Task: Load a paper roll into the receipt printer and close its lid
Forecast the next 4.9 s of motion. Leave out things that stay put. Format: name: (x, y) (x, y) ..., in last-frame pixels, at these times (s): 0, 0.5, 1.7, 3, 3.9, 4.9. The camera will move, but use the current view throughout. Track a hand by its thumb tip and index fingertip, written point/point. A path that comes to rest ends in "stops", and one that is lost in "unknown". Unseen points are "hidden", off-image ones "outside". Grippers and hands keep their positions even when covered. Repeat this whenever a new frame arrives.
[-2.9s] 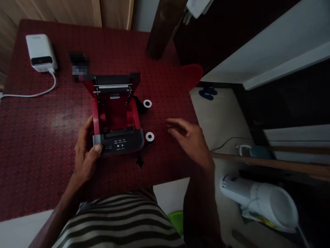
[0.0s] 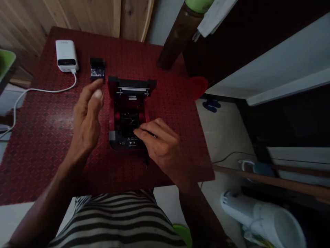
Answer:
black paper roll with white end: (129, 120) hidden hidden (131, 120) (127, 118) (169, 100)
right hand: (141, 131)/(129, 135) (144, 138)/(131, 136) (147, 141)/(155, 122) (137, 147)/(156, 123) (129, 110)/(119, 110) (162, 101)/(168, 100)

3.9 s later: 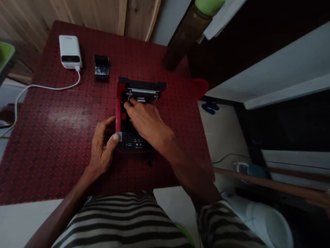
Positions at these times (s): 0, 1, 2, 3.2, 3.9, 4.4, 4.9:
black paper roll with white end: (132, 118) (175, 102) (162, 107) stops
black paper roll with white end: (165, 142) (165, 142) (166, 141) (132, 120) (134, 121) (138, 122) hidden
left hand: (118, 131)/(118, 118) (117, 132)/(118, 118) (117, 132)/(117, 118) (118, 132)/(119, 117) (112, 123)/(114, 112) (111, 53)/(122, 76) unknown
right hand: (134, 111)/(124, 110) (167, 103)/(173, 102) (158, 145)/(158, 137) (137, 116)/(129, 120) (138, 122)/(135, 131) (146, 129)/(138, 139) (153, 136)/(142, 139)

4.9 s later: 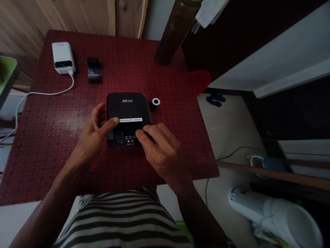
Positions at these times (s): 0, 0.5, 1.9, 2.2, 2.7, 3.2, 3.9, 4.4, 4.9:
black paper roll with white end: hidden hidden hidden (127, 119) (127, 119) (126, 118) (173, 127) (157, 139) (157, 141)
right hand: (143, 132)/(133, 136) (138, 132)/(133, 134) (135, 146)/(143, 129) (134, 146)/(143, 129) (145, 120)/(134, 118) (128, 115)/(122, 119) (165, 132)/(167, 123) (155, 144)/(149, 136) (166, 129)/(166, 117)

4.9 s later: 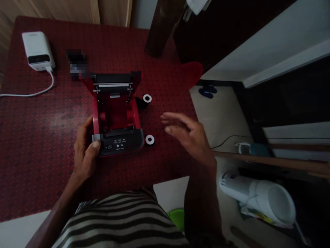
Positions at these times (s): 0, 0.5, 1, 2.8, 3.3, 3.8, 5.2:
black paper roll with white end: (146, 100) (153, 100) (126, 117) (114, 120) hidden hidden (116, 120)
right hand: (158, 129)/(158, 115) (144, 104)/(149, 99) (137, 127)/(127, 116) (126, 131)/(117, 137) (127, 134)/(119, 135) (125, 136)/(120, 132) (129, 147)/(145, 118)

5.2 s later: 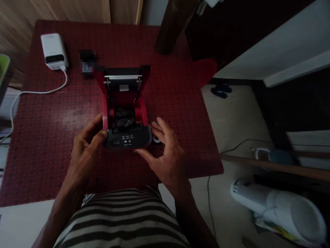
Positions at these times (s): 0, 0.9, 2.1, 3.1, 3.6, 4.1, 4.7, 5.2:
black paper roll with white end: (124, 116) (122, 115) (162, 99) stops
black paper roll with white end: (156, 139) (156, 139) (156, 139) (183, 140) (121, 117) (123, 115) (122, 118) (121, 117)
left hand: (109, 127)/(108, 116) (115, 144)/(105, 112) (114, 144)/(105, 112) (113, 143)/(104, 113) (116, 144)/(104, 113) stops
right hand: (136, 144)/(154, 116) (124, 113)/(116, 116) (152, 104)/(159, 97) (168, 148)/(169, 134) (127, 119)/(119, 120) (128, 114)/(122, 117) (128, 118)/(115, 124) (125, 121)/(126, 130)

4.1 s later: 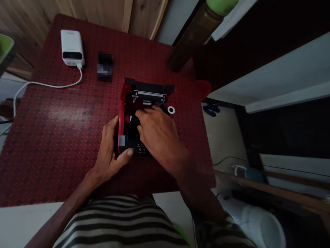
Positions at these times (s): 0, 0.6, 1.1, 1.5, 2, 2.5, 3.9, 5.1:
black and red receipt printer with hinged lid: (142, 121) (142, 121) (142, 121) (142, 122) (142, 126) (144, 127) (141, 127) (142, 122)
black paper roll with white end: (135, 121) (136, 124) (137, 123) (141, 125) hidden hidden hidden (135, 121)
left hand: (131, 151)/(120, 117) (131, 150)/(121, 117) (130, 152)/(120, 117) (111, 95)/(114, 84) (126, 120)/(116, 99) (128, 126)/(126, 111) (122, 135)/(123, 122) (123, 142)/(123, 122)
right hand: (142, 121)/(133, 123) (141, 125)/(127, 129) (140, 128)/(140, 137) (147, 135)/(143, 146) (153, 143)/(146, 148) (146, 143)/(146, 132) (143, 157)/(157, 138) (137, 120)/(129, 122)

